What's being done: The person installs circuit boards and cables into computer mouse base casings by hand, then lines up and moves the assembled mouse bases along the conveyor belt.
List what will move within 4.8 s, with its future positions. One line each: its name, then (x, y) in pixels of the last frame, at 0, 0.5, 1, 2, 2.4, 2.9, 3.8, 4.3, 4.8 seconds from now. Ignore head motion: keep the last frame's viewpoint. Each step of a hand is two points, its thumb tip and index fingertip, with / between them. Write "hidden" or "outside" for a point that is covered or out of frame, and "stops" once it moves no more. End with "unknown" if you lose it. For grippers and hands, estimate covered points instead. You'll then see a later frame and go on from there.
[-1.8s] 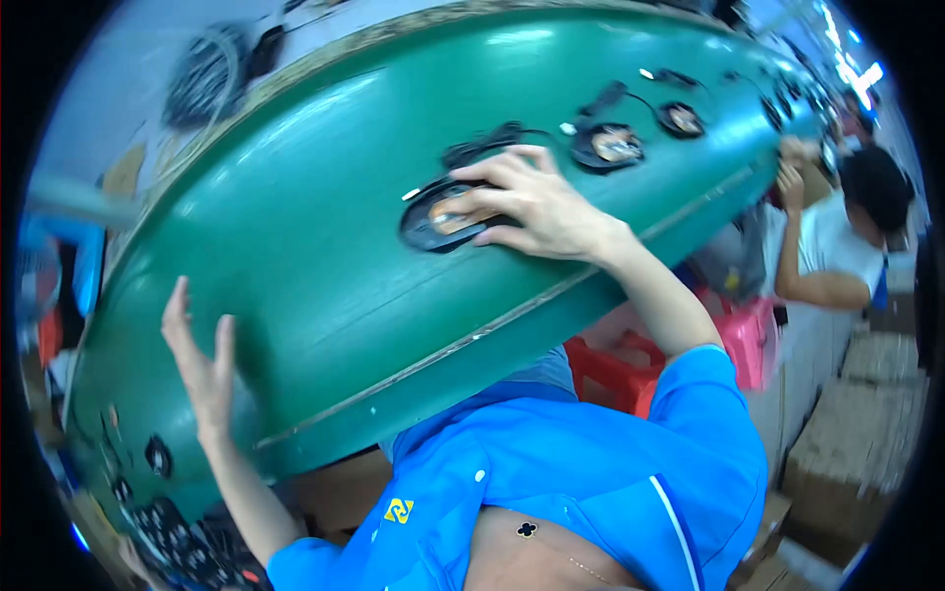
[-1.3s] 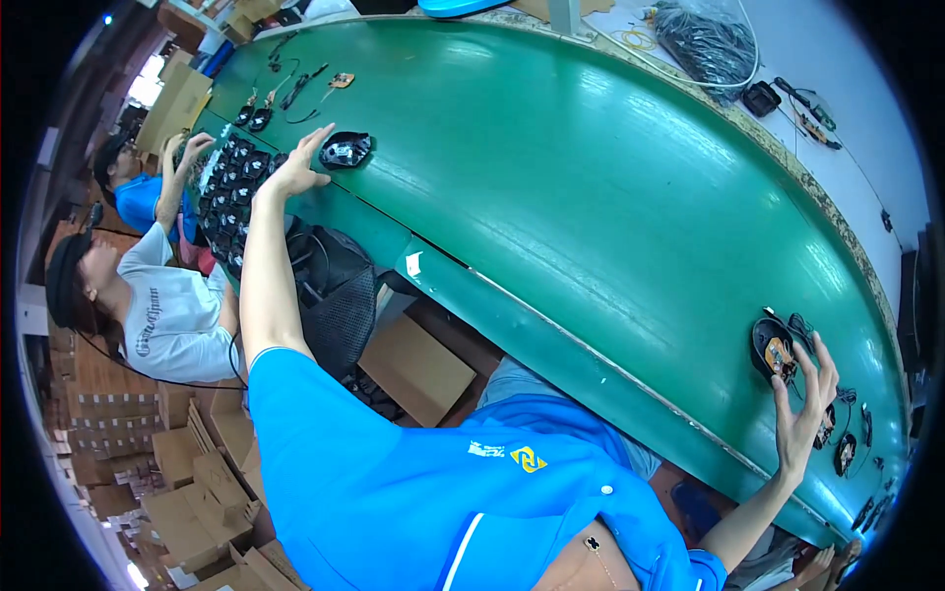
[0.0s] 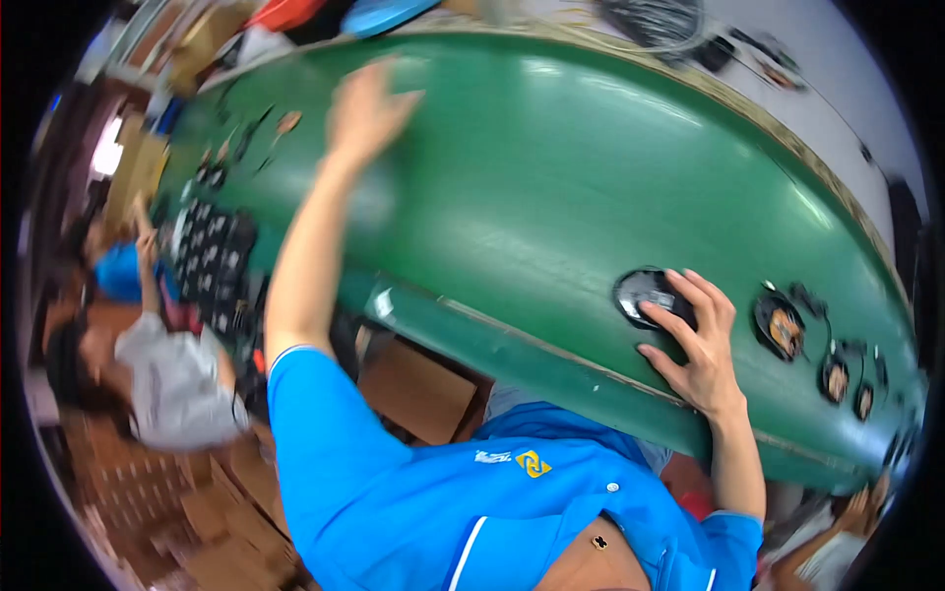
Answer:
black mouse base casing: (653, 300) (643, 295) (681, 302) (681, 302) (681, 302) (681, 302) (669, 299) (674, 300) (662, 303)
orange and green circuit board with USB cable: (288, 121) (478, 105) (832, 230) (829, 292) (740, 274) (730, 301) (706, 225) (709, 241) (707, 244)
left hand: (418, 102)/(398, 62) (375, 54)/(378, 47) (754, 160)/(759, 157) (759, 244)/(764, 194) (681, 246)/(713, 199) (677, 309)/(705, 269) (669, 237)/(676, 193) (674, 252)/(682, 211) (672, 258)/(683, 214)
right hand: (650, 346)/(653, 301) (641, 315)/(644, 294) (764, 218)/(755, 194) (766, 271)/(776, 244) (744, 295)/(736, 282) (721, 313)/(719, 299) (675, 305)/(678, 291) (683, 312)/(687, 298) (675, 342)/(688, 316)

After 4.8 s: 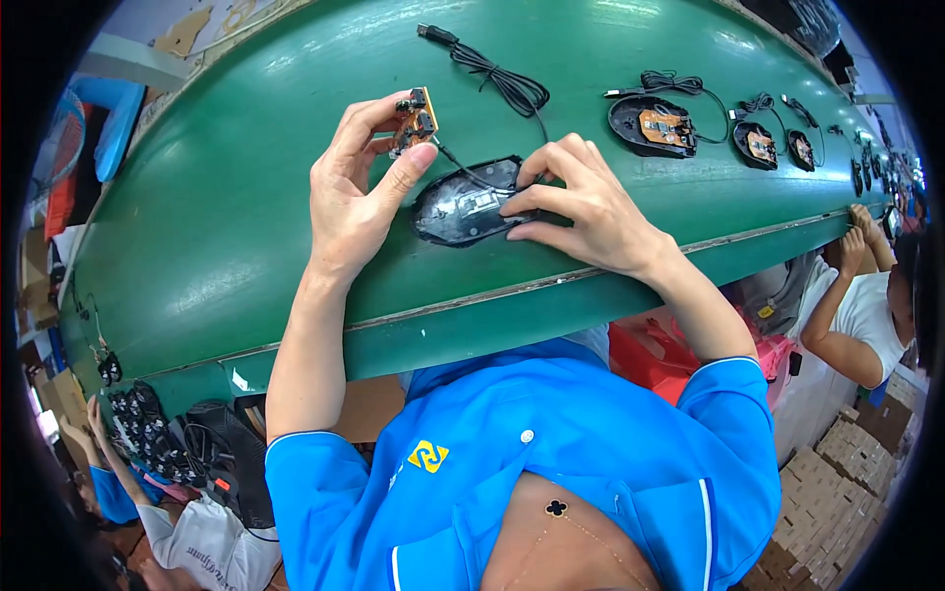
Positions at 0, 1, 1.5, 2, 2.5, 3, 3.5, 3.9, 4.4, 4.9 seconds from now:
black mouse base casing: (472, 202) (508, 216) (508, 216) (515, 217) (520, 213) (524, 213) (533, 207) (536, 202) stops
orange and green circuit board with USB cable: (415, 121) (492, 189) (513, 216) (518, 215) (524, 212) (530, 212) (540, 206) (541, 203) (538, 192) (538, 193)
left hand: (435, 155)/(418, 98) (499, 236)/(503, 149) (517, 243)/(522, 187) (519, 241)/(526, 187) (517, 237)/(530, 185) (526, 239)/(540, 189) (538, 235)/(546, 186) (538, 223)/(554, 171) (520, 216)/(535, 159) (517, 215)/(533, 163)
right hand: (522, 230)/(516, 194) (556, 173)/(537, 158) (559, 188)/(559, 189) (567, 192)/(567, 190) (575, 194)/(571, 184) (582, 199)/(574, 187) (588, 209)/(574, 185) (571, 221)/(558, 176) (565, 217)/(561, 176) (581, 213)/(576, 175)

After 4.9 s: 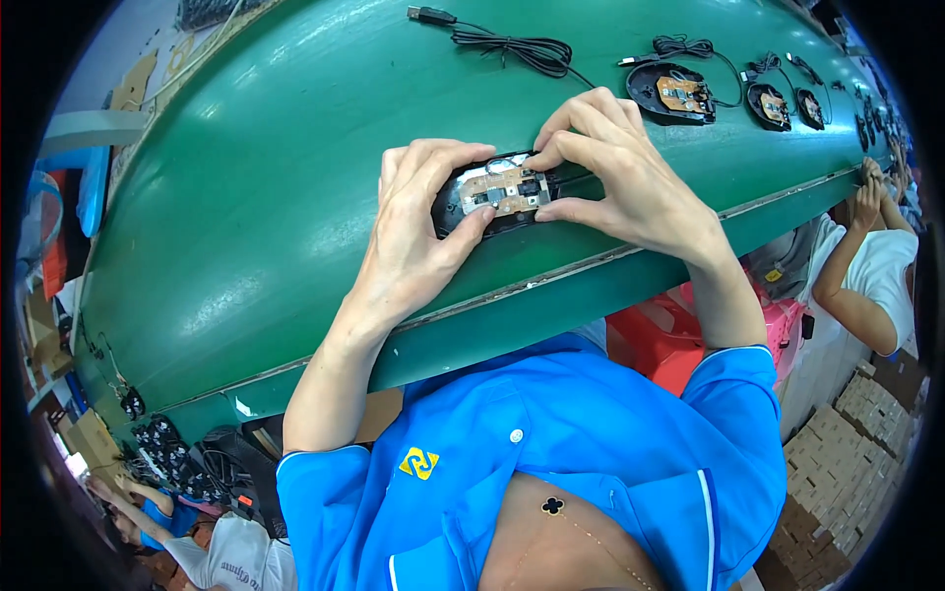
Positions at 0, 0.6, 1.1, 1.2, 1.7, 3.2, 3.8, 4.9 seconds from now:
black mouse base casing: (495, 195) (471, 202) (473, 201) (477, 200) (493, 198) (494, 192) (483, 186) (509, 80)
orange and green circuit board with USB cable: (502, 191) (474, 200) (477, 199) (479, 198) (486, 196) (505, 188) (497, 180) (518, 77)
left hand: (482, 217)/(492, 159) (449, 220)/(464, 163) (447, 217)/(463, 162) (451, 215)/(464, 162) (462, 209)/(467, 159) (465, 198)/(469, 188) (469, 201)/(467, 189) (409, 171)/(415, 148)
right hand: (554, 205)/(543, 164) (523, 223)/(485, 199) (525, 212)/(474, 194) (528, 211)/(473, 193) (534, 210)/(479, 192) (544, 216)/(511, 183) (534, 211)/(516, 180) (528, 121)/(519, 82)

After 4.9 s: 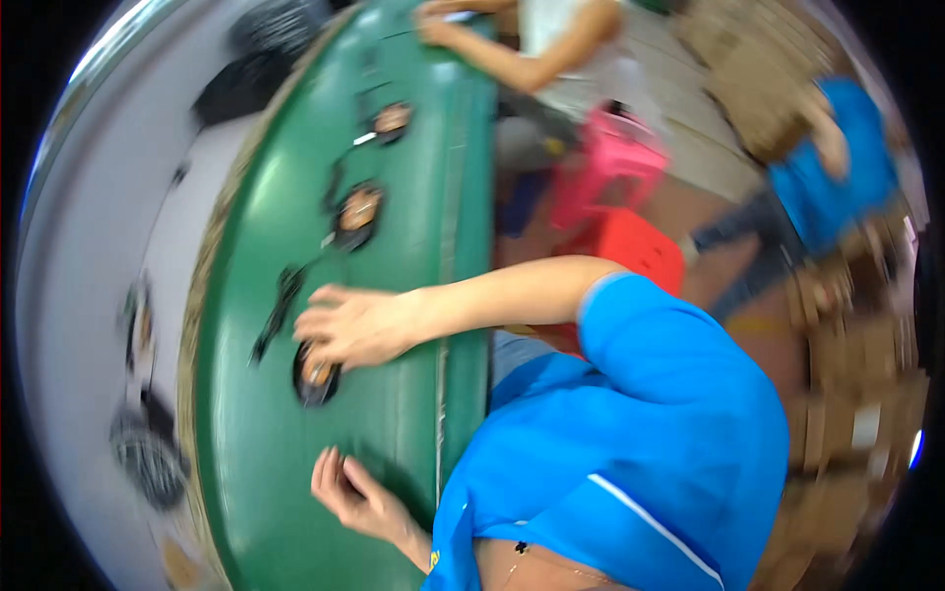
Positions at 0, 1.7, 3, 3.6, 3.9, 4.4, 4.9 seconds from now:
black mouse base with circuit board and cable: hidden (397, 541) (397, 541) (397, 541) (393, 540) (379, 522) (365, 503)
left hand: (350, 465)/(336, 455) (318, 453)/(303, 446) (346, 531)/(346, 529) (428, 510)/(411, 580) (412, 509)/(387, 573) (412, 501)/(369, 552) (394, 485)/(345, 523)
right hand: (350, 366)/(319, 363) (504, 471)/(494, 488) (498, 487)/(491, 495) stops

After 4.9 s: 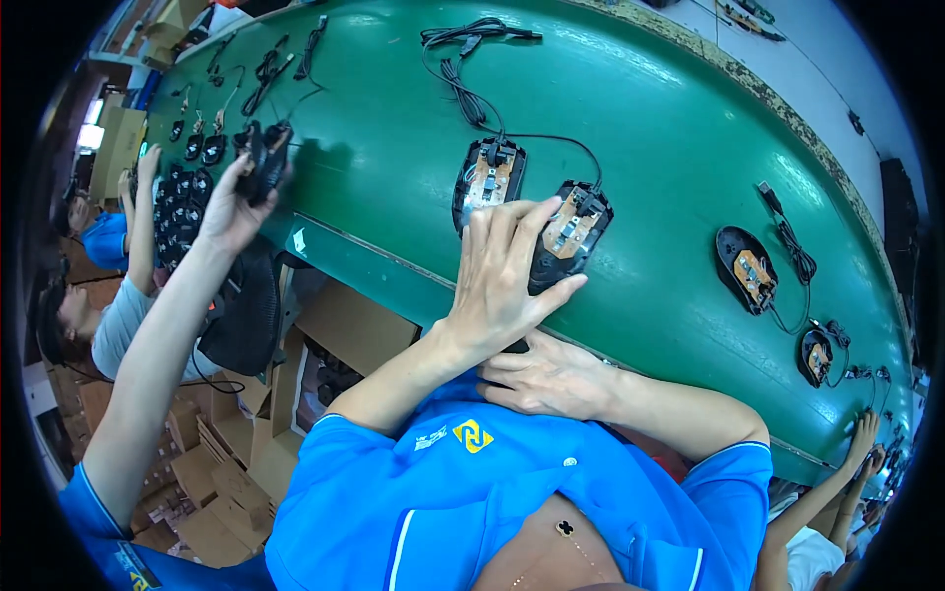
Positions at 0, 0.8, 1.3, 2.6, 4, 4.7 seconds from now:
black mouse base with circuit board and cable: (273, 160) (273, 160) (346, 159) (432, 131) stops
black mouse base with circuit board and cable: hidden (288, 189) (309, 160) (340, 174) (340, 174) (365, 167)
black mouse base with circuit board and cable: hidden hidden hidden (302, 160) (302, 160) (320, 145)
left hand: (565, 271)/(547, 190) (432, 143)/(363, 101) (346, 160)/(300, 147) (337, 64)/(322, 80) (573, 319)/(596, 310) (377, 205)/(353, 148)
right hand: (507, 390)/(497, 380) (512, 398)/(486, 378) (511, 397)/(483, 376) (493, 392)/(468, 370) (555, 387)/(545, 379) (608, 392)/(630, 357)

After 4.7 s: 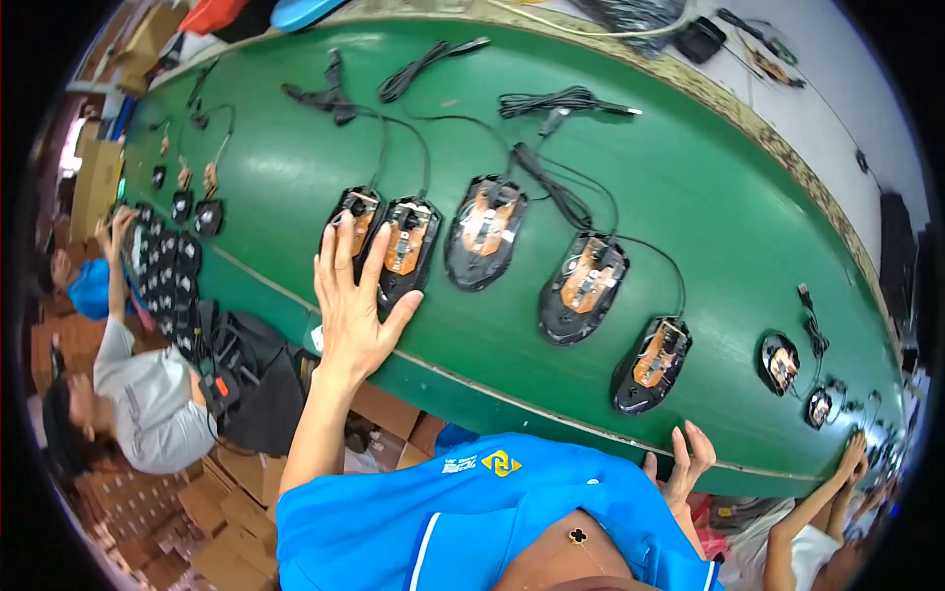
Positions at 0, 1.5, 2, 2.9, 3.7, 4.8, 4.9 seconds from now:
black mouse base with circuit board and cable: (651, 363) (686, 343) stops
black mouse base with circuit board and cable: (583, 287) (598, 281) (583, 281) (613, 298) stops
black mouse base with circuit board and cable: (405, 254) (447, 208) stops
black mouse base with circuit board and cable: (351, 233) (390, 193) stops
left hand: (421, 297)/(388, 229) (593, 290)/(632, 264) (565, 264)/(599, 231) (557, 287)/(582, 278) (535, 265)/(565, 250) (340, 124)/(346, 108) (334, 124)/(340, 108)
right hand: (647, 458)/(670, 433) (622, 357)/(693, 308) (461, 402)/(448, 378) (473, 330)/(441, 334) (514, 311)/(459, 336) (552, 341)/(495, 356) (548, 341)/(490, 358)

